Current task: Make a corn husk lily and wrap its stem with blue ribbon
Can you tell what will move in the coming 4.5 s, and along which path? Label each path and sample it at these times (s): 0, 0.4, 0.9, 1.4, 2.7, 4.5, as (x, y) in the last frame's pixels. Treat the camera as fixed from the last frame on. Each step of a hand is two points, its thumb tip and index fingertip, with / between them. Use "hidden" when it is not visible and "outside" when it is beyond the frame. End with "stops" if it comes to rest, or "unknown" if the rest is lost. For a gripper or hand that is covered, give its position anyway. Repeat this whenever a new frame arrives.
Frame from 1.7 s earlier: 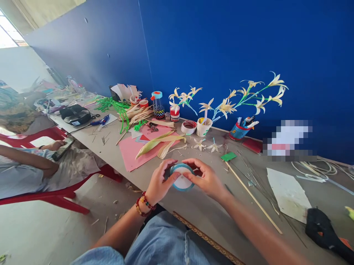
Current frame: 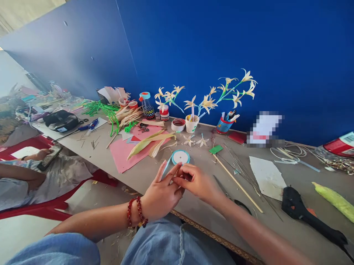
left hand: (180, 192)/(183, 190) (172, 201)/(177, 199) (173, 211)/(182, 213) (152, 193)/(158, 193) (186, 168)/(191, 169) (111, 194)/(124, 190)
right hand: (173, 178)/(181, 183) (177, 161)/(180, 166) (173, 192)/(176, 199) (186, 184)/(191, 188) (194, 186)/(192, 188) (198, 184)/(195, 188)

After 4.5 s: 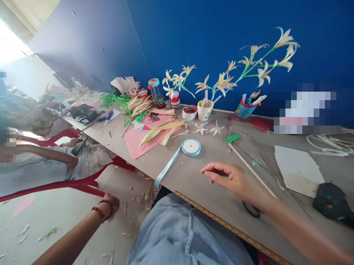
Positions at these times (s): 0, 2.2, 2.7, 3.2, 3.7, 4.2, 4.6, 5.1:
small yellowish corn husk: (173, 125) (173, 125) (173, 123) (174, 123) (215, 160) (211, 162) (180, 128) (175, 134)
wide pale corn husk: (167, 136) (167, 136) (167, 136) (167, 136) (167, 136) (167, 136) (167, 136) (169, 128)
left hand: (124, 177)/(136, 174) (159, 156)/(166, 153) (166, 128)/(170, 126) (167, 124)/(171, 128) (206, 159)/(203, 173) (204, 160)/(202, 168) (174, 135)/(176, 134) (165, 135)/(165, 137)

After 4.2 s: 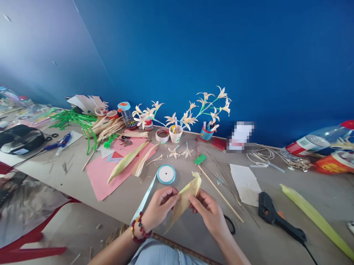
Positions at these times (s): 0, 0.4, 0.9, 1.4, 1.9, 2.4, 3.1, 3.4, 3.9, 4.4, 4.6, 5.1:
small yellowish corn husk: (185, 197) (155, 159) (150, 166) stops
wide pale corn husk: (143, 160) (143, 160) (143, 156) (168, 176) (170, 194) (168, 197) (166, 202) (167, 201) (168, 201) (170, 201) stops
left hand: (179, 195)/(177, 205) (148, 167)/(151, 164) (139, 165)/(139, 168) (156, 192)/(159, 196) (168, 191)/(169, 193) (170, 202)/(172, 190) (174, 196)/(173, 195) (174, 195)/(172, 197) (174, 195)/(172, 198) (175, 195)/(173, 198) (175, 196)/(174, 199) (176, 197)/(175, 200)
right hand: (189, 195)/(191, 203) (188, 198)/(187, 204) (186, 200)/(187, 207) (170, 196)/(170, 193) (175, 194)/(179, 200) (177, 196)/(180, 198) (174, 201)/(179, 205) (174, 202)/(180, 205) (176, 202)/(180, 205) (177, 202)/(181, 204) stops

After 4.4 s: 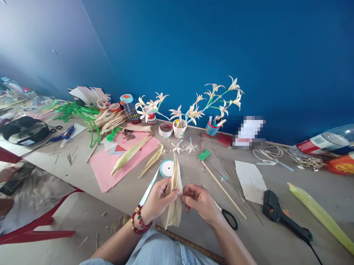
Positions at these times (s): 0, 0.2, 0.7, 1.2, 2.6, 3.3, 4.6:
wide pale corn husk: (174, 196) (174, 195) (176, 195) (177, 193) (143, 155) stops
narrow corn husk strip: hidden hidden hidden hidden (223, 189) (224, 199) (213, 183)
left hand: (179, 190)/(176, 193) (178, 191)/(177, 193) (179, 192)/(179, 195) (179, 196)/(182, 198) (146, 162)/(143, 159) (203, 203)/(198, 211) (187, 192)/(183, 198)
right hand: (181, 197)/(184, 199) (181, 198)/(185, 200) (182, 198)/(185, 201) (187, 200)/(191, 203) (226, 186)/(224, 193) (207, 203)/(205, 204) (228, 190)/(228, 197)

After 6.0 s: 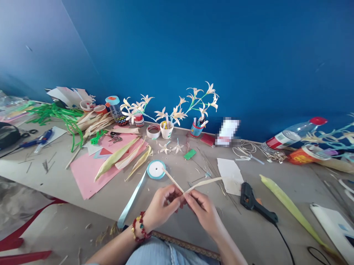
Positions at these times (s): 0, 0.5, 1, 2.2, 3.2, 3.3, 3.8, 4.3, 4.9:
narrow corn husk strip: (202, 184) (194, 184) (202, 191) (190, 205) (187, 179) (197, 178) (203, 186) (180, 193) (190, 225)
long wooden stick: (184, 194) (183, 200) (185, 201) (194, 201) (206, 195) (227, 195) (185, 203) (190, 217) (205, 237)
left hand: (184, 196)/(184, 202) (182, 200)/(180, 209) (178, 203)/(176, 212) (172, 202)/(167, 210) (178, 196)/(175, 204) (175, 196)/(173, 204) (180, 200)/(176, 208) (185, 215)/(183, 219) (184, 221)/(181, 225)
right hand: (185, 194)/(185, 207) (185, 196)/(185, 213) (185, 199)/(184, 218) (195, 201)/(199, 226) (208, 194)/(199, 209) (222, 189)/(209, 200) (184, 200)/(181, 218) (187, 208)/(193, 234) (197, 220)/(209, 248)

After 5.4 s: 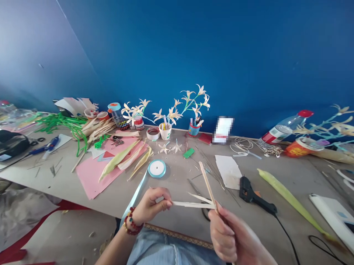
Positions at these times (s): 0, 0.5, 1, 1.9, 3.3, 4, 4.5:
narrow corn husk strip: (196, 205) (180, 177) (178, 178) (181, 212) (189, 187) (184, 187) (180, 205)
long wooden stick: (214, 203) (191, 193) (181, 202) (187, 213) (180, 200) stops
left hand: (171, 201)/(169, 207) (170, 188)/(168, 194) (175, 198)/(174, 202) (174, 208)/(175, 210) (176, 198)/(174, 204) (176, 198)/(175, 205) (176, 201)/(175, 206)
right hand: (219, 206)/(229, 232) (194, 196)/(189, 197) (184, 200)/(182, 214) (189, 208)/(199, 233) (180, 201)/(181, 217) (180, 198)/(184, 216) (183, 198)/(191, 223)

